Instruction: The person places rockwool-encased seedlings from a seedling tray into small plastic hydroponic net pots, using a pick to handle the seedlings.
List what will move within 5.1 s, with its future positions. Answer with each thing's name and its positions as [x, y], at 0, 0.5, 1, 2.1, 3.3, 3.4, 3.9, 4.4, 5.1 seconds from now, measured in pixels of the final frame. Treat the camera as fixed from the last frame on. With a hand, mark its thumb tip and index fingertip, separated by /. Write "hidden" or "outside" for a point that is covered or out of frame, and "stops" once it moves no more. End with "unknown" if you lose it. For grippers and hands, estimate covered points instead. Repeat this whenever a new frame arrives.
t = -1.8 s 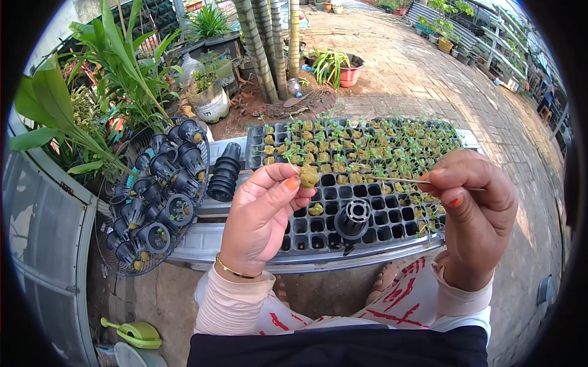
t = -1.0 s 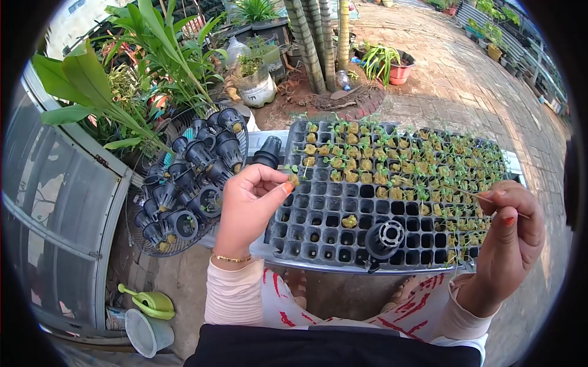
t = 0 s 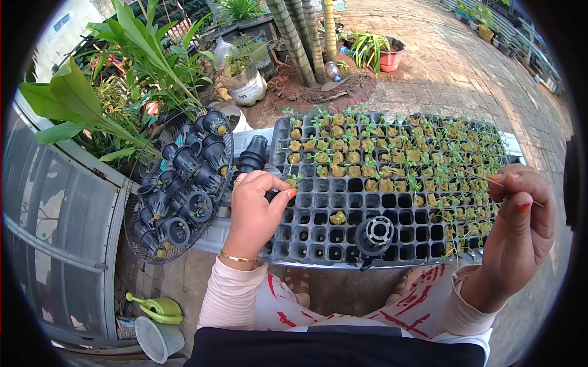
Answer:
thin wooden pick: [487, 180] [487, 180] [488, 181] [421, 205] [377, 171] [375, 171] hidden hidden hidden
left hand: [289, 193]/[283, 191] [289, 195]/[287, 192] [282, 167]/[280, 167] [349, 196]/[352, 184] [352, 196]/[358, 182] [352, 194]/[357, 181] [358, 188]/[361, 184] stops
right hand: [523, 200]/[508, 177] [523, 201]/[510, 177] [519, 201]/[507, 180] [434, 210]/[430, 202] [385, 169]/[378, 167] [385, 170]/[377, 169] [394, 192]/[379, 189] [394, 188]/[381, 184] [387, 189]/[375, 186]

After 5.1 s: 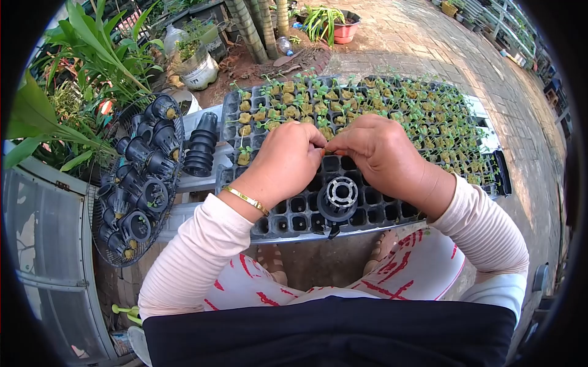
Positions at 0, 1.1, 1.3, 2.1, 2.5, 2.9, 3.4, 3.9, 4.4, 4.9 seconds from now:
thin wooden pick: hidden [344, 149] [359, 144] hidden hidden hidden hidden hidden hidden hidden
long-stemmed rockwool seedling plug: [328, 150] [307, 136] [296, 134] [287, 167] [307, 161] [371, 129] [391, 114] [377, 143] stops
black plastic net pot: [338, 197] [338, 197] [338, 197] [338, 197] [338, 197] [338, 197] [338, 197] [321, 178] [283, 149] [269, 135]
left hand: [317, 151]/[320, 148] [293, 136]/[295, 128] [281, 137]/[287, 125] [266, 181]/[268, 151] [291, 179]/[280, 147] [286, 167]/[275, 123] [340, 222]/[341, 172] [326, 192]/[304, 146] [245, 140]/[267, 123] [223, 135]/[267, 120]
right hand: [346, 150]/[333, 147] [379, 144]/[358, 139] [392, 142]/[376, 135] [479, 173]/[450, 168] [350, 184]/[347, 148] [380, 142]/[379, 112] [404, 114]/[399, 100] [381, 163]/[384, 123] [388, 156]/[390, 125] [391, 153]/[394, 125]

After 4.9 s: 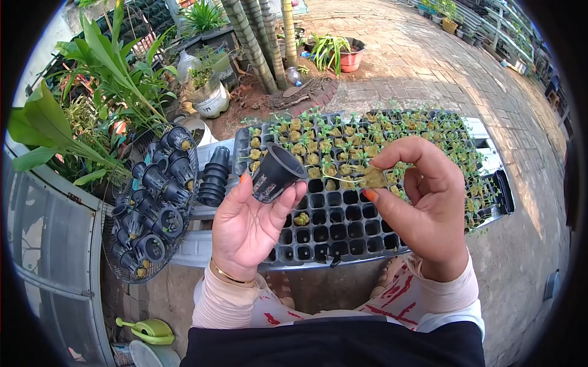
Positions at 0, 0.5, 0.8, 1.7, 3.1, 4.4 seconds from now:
long-stemmed rockwool seedling plug: [373, 178] [362, 195] [348, 201] [333, 198] [323, 197] [328, 194]
black plastic net pot: [277, 173] [287, 181] [284, 175] [289, 181] [291, 184] [297, 188]
left hand: [235, 174]/[275, 160] [261, 194]/[281, 157] [267, 184]/[287, 168] [285, 192]/[291, 172] [296, 198]/[284, 175] [310, 204]/[276, 174]
right hand: [382, 192]/[384, 167] [371, 209]/[370, 186] [359, 213]/[360, 197] [341, 205]/[343, 194] [331, 208]/[333, 196] [329, 203]/[338, 170]

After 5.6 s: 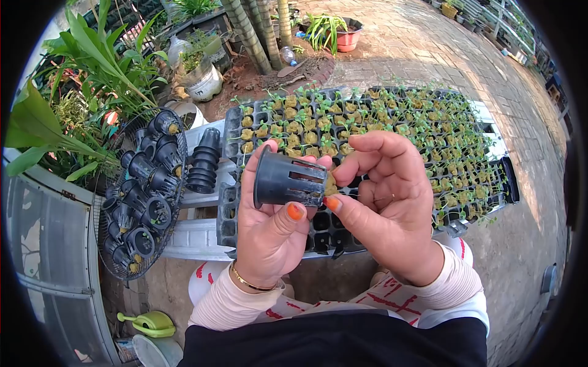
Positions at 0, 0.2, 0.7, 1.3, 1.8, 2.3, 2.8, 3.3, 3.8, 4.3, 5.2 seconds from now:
long-stemmed rockwool seedling plug: [329, 184] [332, 188] [335, 189] [330, 195] [333, 200] [313, 191] [333, 191] [334, 203] [341, 210] [343, 199] [333, 193]
black plastic net pot: [288, 180] [292, 183] [299, 188] [294, 180] [302, 189] [314, 205] [351, 170] [349, 180] [350, 186] [356, 174] [342, 174]
left hand: [295, 207]/[267, 141] [301, 212]/[266, 140] [315, 219]/[268, 143] [300, 210]/[278, 141] [314, 220]/[278, 145] [325, 220]/[285, 157] [280, 192]/[296, 154] [300, 203]/[338, 188] [311, 212]/[347, 193] [319, 206]/[340, 187] [324, 208]/[321, 194]
right hand: [332, 204]/[355, 136] [339, 203]/[354, 138] [337, 201]/[355, 143] [344, 193]/[345, 138] [341, 199]/[341, 143] [350, 238]/[338, 140] [388, 176]/[359, 115] [390, 179]/[349, 117] [389, 196]/[349, 130] [388, 170]/[365, 122] [361, 170]/[355, 137]

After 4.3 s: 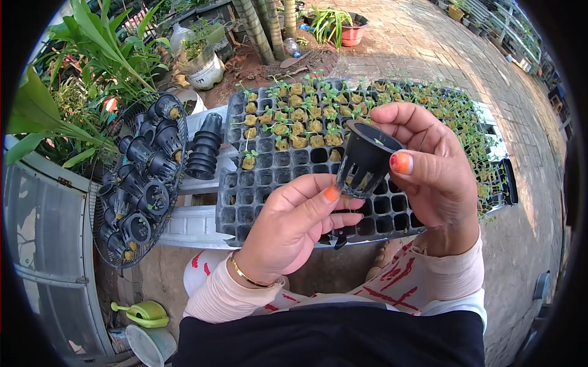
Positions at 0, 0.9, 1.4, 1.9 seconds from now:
long-stemmed rockwool seedling plug: [352, 186] [340, 180] [358, 182] [332, 180]
black plastic net pot: [367, 161] [352, 160] [369, 154] [339, 189]
left hand: [326, 192]/[346, 176] [330, 196]/[327, 181] [322, 197]/[323, 173] [326, 215]/[311, 160]
right hand: [401, 157]/[377, 110] [373, 156]/[365, 124] [399, 138]/[382, 111] [351, 231]/[355, 115]

